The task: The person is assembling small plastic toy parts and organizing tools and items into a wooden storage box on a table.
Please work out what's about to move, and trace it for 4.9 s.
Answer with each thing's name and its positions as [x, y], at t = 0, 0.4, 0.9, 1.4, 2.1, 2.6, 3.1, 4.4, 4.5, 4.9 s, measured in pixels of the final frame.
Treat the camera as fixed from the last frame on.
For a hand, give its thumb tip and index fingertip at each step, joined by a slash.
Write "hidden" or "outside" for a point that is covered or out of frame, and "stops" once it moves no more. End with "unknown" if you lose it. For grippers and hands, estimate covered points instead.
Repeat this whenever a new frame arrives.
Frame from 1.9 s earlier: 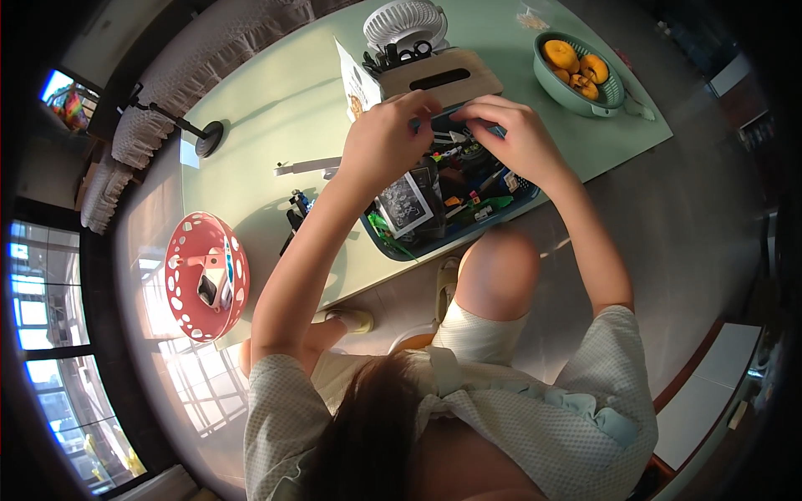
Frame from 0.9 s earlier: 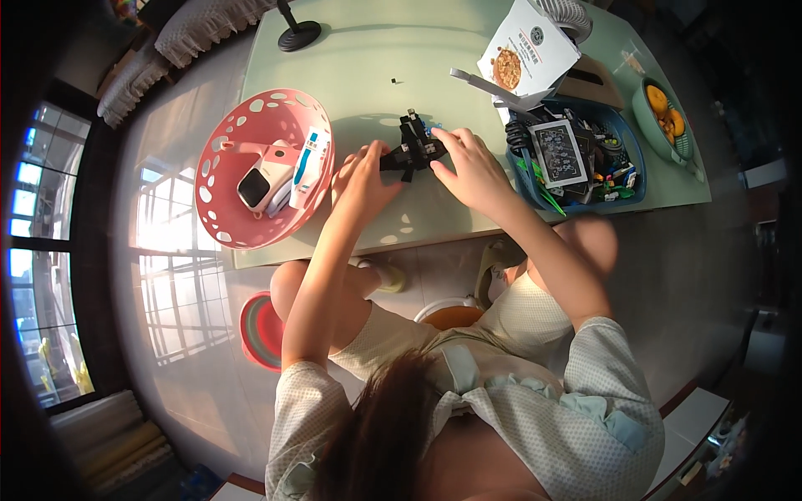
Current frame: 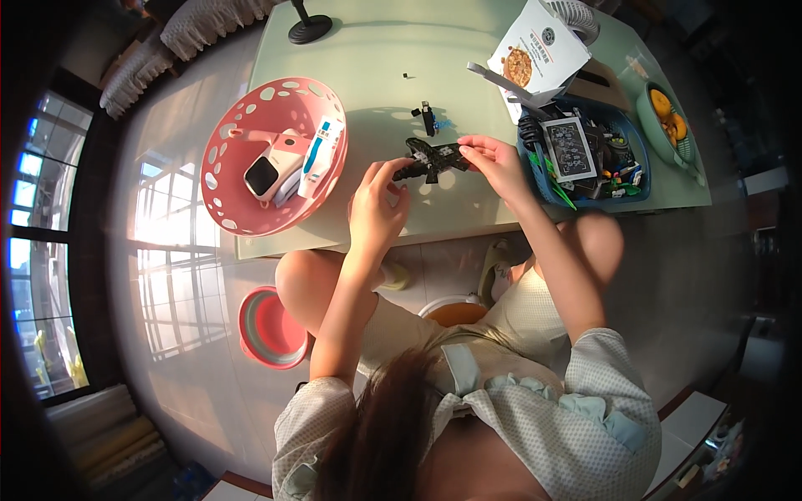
black and grey toy brick airplane: [432, 159] [433, 182] [570, 144] [638, 133] [624, 129] [634, 135] hidden hidden hidden hidden
small black and blue toy brick model: [429, 119] [429, 119] [429, 119] [429, 119] [429, 119] [429, 119] [429, 119] [434, 135] [438, 143] [463, 154]
small grey toy piece: hidden hidden hidden hidden hidden hidden [408, 156] [407, 158] [415, 164] [442, 166]
left hand: [405, 189]/[409, 164] [394, 218]/[400, 186] [525, 148]/[539, 128] [605, 115]/[617, 97] [583, 108]/[598, 100] [566, 111]/[575, 83] [408, 179]/[400, 160] [409, 162]/[406, 151] [417, 169]/[411, 157] [444, 172]/[433, 159]
right hand: [461, 152]/[456, 143] [471, 177]/[467, 152] [598, 166]/[592, 136] [653, 155]/[654, 137] [635, 153]/[637, 139] [618, 159]/[619, 150] [469, 192]/[463, 180] [439, 153]/[449, 135] [440, 163]/[450, 145] [466, 182]/[477, 154]

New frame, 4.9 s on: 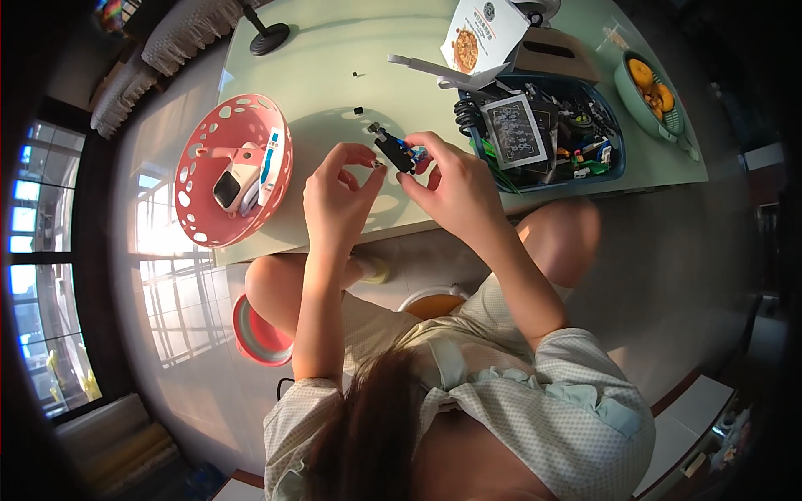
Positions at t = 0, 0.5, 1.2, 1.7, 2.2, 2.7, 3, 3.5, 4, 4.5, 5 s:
small black and blue toy brick model: [396, 150] [578, 127] [561, 96] hidden hidden hidden hidden hidden hidden hidden hidden
small grey toy piece: [378, 164] [541, 106] hidden hidden hidden hidden hidden hidden hidden hidden hidden
small black toy brick: [358, 110] [358, 110] [358, 110] [358, 110] [358, 110] [361, 116] [355, 109] [362, 134] [438, 143] [565, 112] hidden
tiny black and white toy piece: [355, 74] [355, 74] [355, 74] [355, 74] [355, 74] [357, 77] [361, 79] [366, 120] [435, 171] [588, 114] hidden
left hand: [380, 171]/[369, 159] [537, 113]/[532, 97] [524, 83]/[526, 79] [432, 144]/[437, 134] [363, 140]/[356, 125] [364, 126]/[356, 119] [359, 118]/[353, 115] [367, 142]/[358, 137] [431, 153]/[424, 144] [554, 126]/[549, 110] [494, 31]/[483, 23]
right hand: [403, 178]/[411, 148] [570, 138]/[586, 128] [565, 125]/[576, 112] [484, 150]/[486, 134] [381, 154]/[382, 144] [368, 82]/[366, 74] [365, 84]/[367, 83] [374, 124]/[376, 123] [436, 186]/[435, 172] [582, 128]/[585, 111] [545, 47]/[543, 48]

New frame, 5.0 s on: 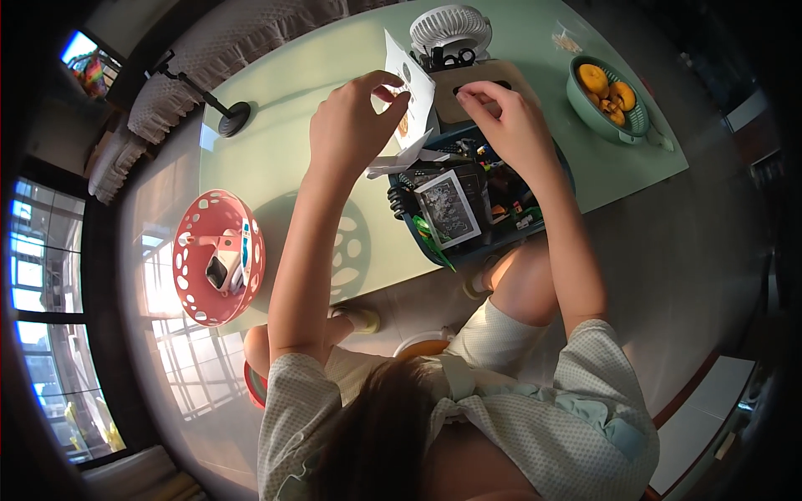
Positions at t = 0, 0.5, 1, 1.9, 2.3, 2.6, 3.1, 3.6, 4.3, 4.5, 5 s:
white cereal pouch: [411, 98] [388, 114] [302, 158] [259, 229] stops
left hand: [405, 99]/[397, 90] [393, 61]/[381, 77] [286, 103]/[289, 117] [222, 153]/[221, 175] [328, 133]/[334, 119] [352, 120]/[358, 112] [370, 121]/[373, 118] [377, 103]/[373, 107] [425, 150]/[431, 124] [414, 184]/[399, 167] [422, 220]/[412, 236]
right hand: [461, 99]/[464, 97] [387, 86]/[394, 82] [283, 132]/[297, 128] [252, 201]/[280, 184] [389, 95]/[394, 96] [392, 101]/[388, 102] [383, 105]/[379, 106] [375, 104]/[380, 102] [466, 143]/[461, 129] [519, 134]/[518, 125] [560, 189]/[560, 175]

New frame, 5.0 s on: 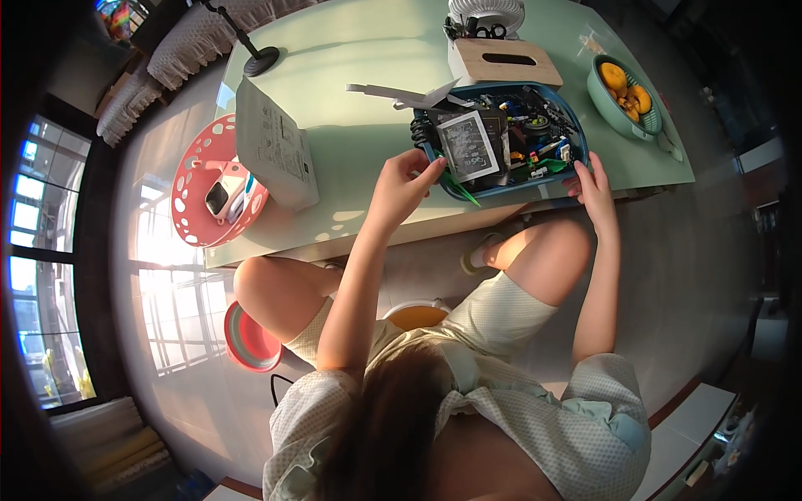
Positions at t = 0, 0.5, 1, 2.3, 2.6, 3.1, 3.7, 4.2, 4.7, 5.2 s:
blue plastic basket of toys: [504, 140] [483, 148] [417, 140] [337, 132] stops
pink wiping cloth: hidden hidden [547, 129] [533, 118] [503, 156] [426, 98] [480, 174] [438, 170] [460, 170] [566, 150]
left hand: [443, 160]/[429, 178] [424, 186]/[407, 202] [409, 220]/[406, 230] [467, 199]/[462, 188] [494, 174]/[494, 151] [417, 128]/[403, 107] [488, 224]/[467, 195] [459, 213]/[429, 196] [484, 215]/[454, 194] [570, 183]/[550, 163]
right hand: [575, 162]/[576, 153] [563, 161]/[560, 154] [490, 99]/[492, 92] [519, 129]/[519, 118] [492, 178]/[487, 171] [407, 113]/[400, 108] [484, 198]/[467, 195] [445, 191]/[428, 196] [463, 188]/[448, 194] [565, 162]/[552, 162]

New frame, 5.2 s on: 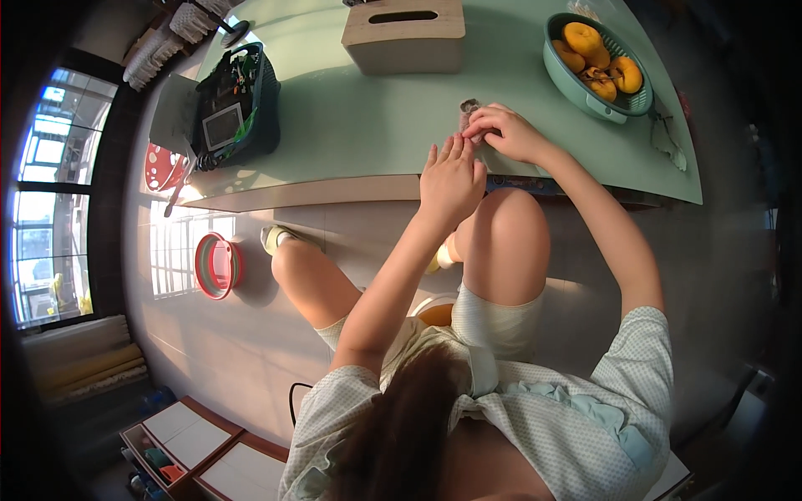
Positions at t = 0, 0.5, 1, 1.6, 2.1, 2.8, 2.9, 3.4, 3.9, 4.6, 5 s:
pink wiping cloth: [470, 120] [416, 82] [525, 128] [551, 139] [570, 128] stops
wood-lidded tissue and tool box: [403, 30] [403, 30] [403, 30] [403, 30] [403, 30] [404, 35] [399, 47] [370, 93] [363, 91] [348, 87] [351, 91]
left hand: [477, 163]/[463, 137] [430, 123]/[407, 95] [487, 170]/[496, 139] [505, 172]/[522, 143] [520, 120]/[530, 106] [345, 55]/[343, 49] [342, 70]/[338, 62] [327, 115]/[283, 107] [359, 109]/[304, 103] [345, 145]/[336, 145] [279, 114]/[293, 112]
right hand: [486, 137]/[467, 136] [419, 98]/[407, 91] [515, 150]/[504, 138] [534, 157]/[528, 141] [561, 145]/[563, 127] [463, 36]/[464, 62] [458, 48]/[461, 75] [431, 101]/[450, 123] [435, 72]/[441, 76] [415, 22]/[398, 35] [433, 91]/[418, 93]

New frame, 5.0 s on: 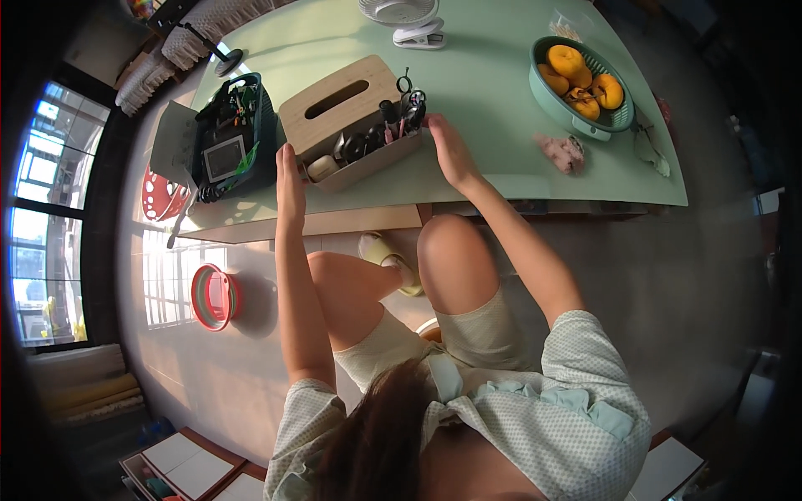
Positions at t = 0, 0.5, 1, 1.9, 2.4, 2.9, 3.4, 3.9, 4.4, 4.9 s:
pink wiping cloth: [560, 152] [555, 149] [438, 111] [495, 100] [502, 112] [502, 112] [502, 112] [502, 112] [502, 112] hidden
small white clip fan: [401, 10] [401, 10] [401, 10] [401, 10] [401, 10] [401, 10] outside [288, 12] [121, 170] [152, 179]
left hand: [282, 146]/[294, 143] [503, 185]/[516, 169] [454, 139]/[432, 111] [501, 128]/[496, 99] [468, 45]/outside [372, 32]/[353, 4] [375, 16]/outside [267, 57]/[219, 20] [136, 208]/[96, 182] [156, 206]/[127, 182]
right hand: [428, 122]/[414, 124] [555, 164]/[557, 148] [440, 126]/[431, 115] [498, 107]/[500, 107] [474, 69]/[482, 45] [424, 37]/[450, 7] [424, 14]/outside [330, 19]/outside [158, 164]/[130, 115] [159, 157]/[163, 140]

